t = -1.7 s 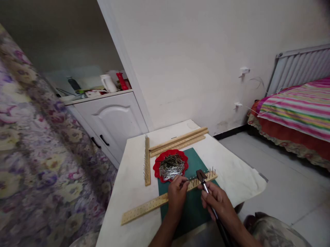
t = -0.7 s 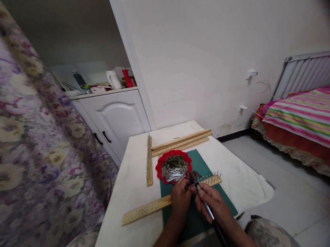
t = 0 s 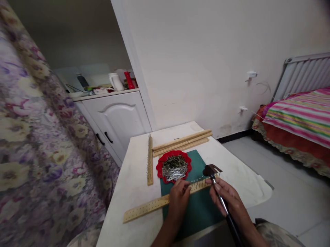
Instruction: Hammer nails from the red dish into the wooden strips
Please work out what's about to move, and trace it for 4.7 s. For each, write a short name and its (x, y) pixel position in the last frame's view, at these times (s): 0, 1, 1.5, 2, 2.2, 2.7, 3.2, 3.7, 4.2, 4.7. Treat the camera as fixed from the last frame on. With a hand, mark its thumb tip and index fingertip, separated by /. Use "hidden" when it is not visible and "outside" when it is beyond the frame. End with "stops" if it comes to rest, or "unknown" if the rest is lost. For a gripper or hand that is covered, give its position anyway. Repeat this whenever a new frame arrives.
claw hammer with black handle: (220, 198) (216, 200) (227, 231) outside outside outside (214, 227) (220, 229) (220, 229) (220, 227)
thin metal nail: hidden hidden hidden hidden hidden (190, 231) (195, 215) (192, 184) stops
left hand: (189, 188)/(192, 188) (176, 174)/(178, 176) (177, 168)/(179, 171) (174, 166)/(177, 168) (174, 170)/(176, 171) (186, 226)/(185, 226) (192, 213)/(195, 220) (191, 186)/(193, 189) stops
right hand: (216, 183)/(208, 182) (212, 186)/(206, 186) (226, 217)/(216, 213) (229, 243)/(218, 232) (218, 241)/(211, 231) (196, 233)/(197, 226) (207, 219)/(207, 216) (217, 226)/(211, 222) (219, 225)/(213, 235) (219, 222)/(213, 231)

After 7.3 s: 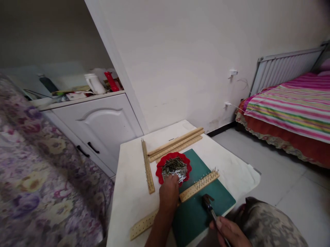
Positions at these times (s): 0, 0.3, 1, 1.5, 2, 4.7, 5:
claw hammer with black handle: hidden (220, 214) (221, 216) (224, 215) (221, 212) (214, 220) (214, 220)
thin metal nail: (178, 178) (207, 214) (210, 217) (191, 184) (192, 184) hidden hidden
thin metal nail: hidden hidden hidden hidden hidden (182, 181) (189, 192)
left hand: (177, 181)/(179, 183) (200, 213)/(203, 218) (204, 213)/(205, 215) (191, 186)/(193, 188) (191, 186)/(195, 188) (182, 186)/(185, 187) (186, 198)/(190, 200)

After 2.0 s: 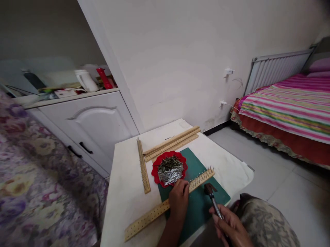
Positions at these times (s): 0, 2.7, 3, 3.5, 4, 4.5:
claw hammer with black handle: (217, 209) (209, 218) stops
thin metal nail: hidden (178, 180) (184, 191) (186, 186) (189, 183) (190, 184)
left hand: (187, 185)/(190, 187) (177, 185)/(180, 186) (182, 197)/(186, 199) (184, 194)/(188, 196) (185, 192)/(189, 194) (188, 189)/(191, 193)
right hand: (212, 212)/(212, 214) (210, 220)/(207, 230) stops

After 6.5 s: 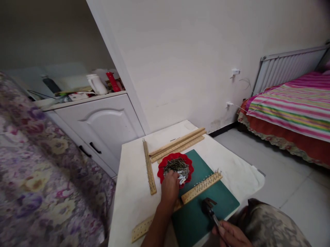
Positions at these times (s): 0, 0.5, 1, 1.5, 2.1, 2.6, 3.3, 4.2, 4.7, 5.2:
claw hammer with black handle: hidden hidden (216, 223) (218, 224) (218, 224) (216, 221) (205, 207) hidden hidden hidden
thin metal nail: hidden hidden (179, 178) (188, 192) (191, 183) (194, 186) (192, 188) hidden hidden hidden
left hand: (178, 179)/(180, 180) (178, 177)/(180, 179) (179, 181)/(180, 183) (187, 195)/(189, 197) (189, 190)/(191, 193) (193, 188)/(193, 192) (190, 190)/(193, 191) (181, 186)/(184, 185) (181, 178)/(182, 181) (181, 191)/(185, 192)

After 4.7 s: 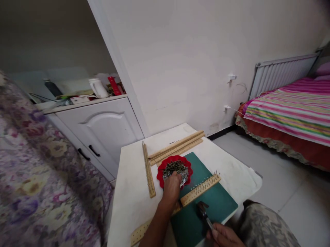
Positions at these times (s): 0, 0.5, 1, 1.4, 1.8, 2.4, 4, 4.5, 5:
claw hammer with black handle: hidden hidden (213, 227) (213, 226) (212, 227) (209, 213) hidden hidden (213, 229)
thin metal nail: hidden (181, 190) (190, 195) (192, 193) (195, 193) (194, 195) hidden hidden hidden
left hand: (180, 181)/(181, 183) (180, 193)/(184, 194) (188, 199)/(192, 201) (190, 198)/(194, 201) (193, 196)/(195, 200) (192, 197)/(195, 201) (179, 182)/(180, 183) (177, 181)/(178, 183) (175, 188)/(179, 192)

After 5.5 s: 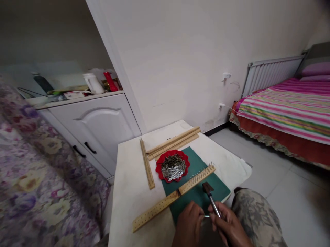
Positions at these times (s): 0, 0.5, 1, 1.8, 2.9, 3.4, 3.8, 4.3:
claw hammer with black handle: (216, 209) (217, 208) (214, 207) (214, 207) (205, 201) (206, 206) (207, 209) (209, 214)
thin metal nail: (206, 216) (208, 212) (185, 182) (186, 181) (187, 184) hidden hidden hidden
left hand: (203, 215)/(206, 222) (204, 209)/(204, 212) (184, 183)/(186, 185) (186, 183)/(188, 184) (186, 186)/(189, 187) (171, 178)/(173, 178) stops
right hand: (209, 212)/(210, 212) (213, 209)/(211, 210) (210, 209)/(212, 214) (212, 209)/(210, 215) (202, 203)/(200, 209) unknown

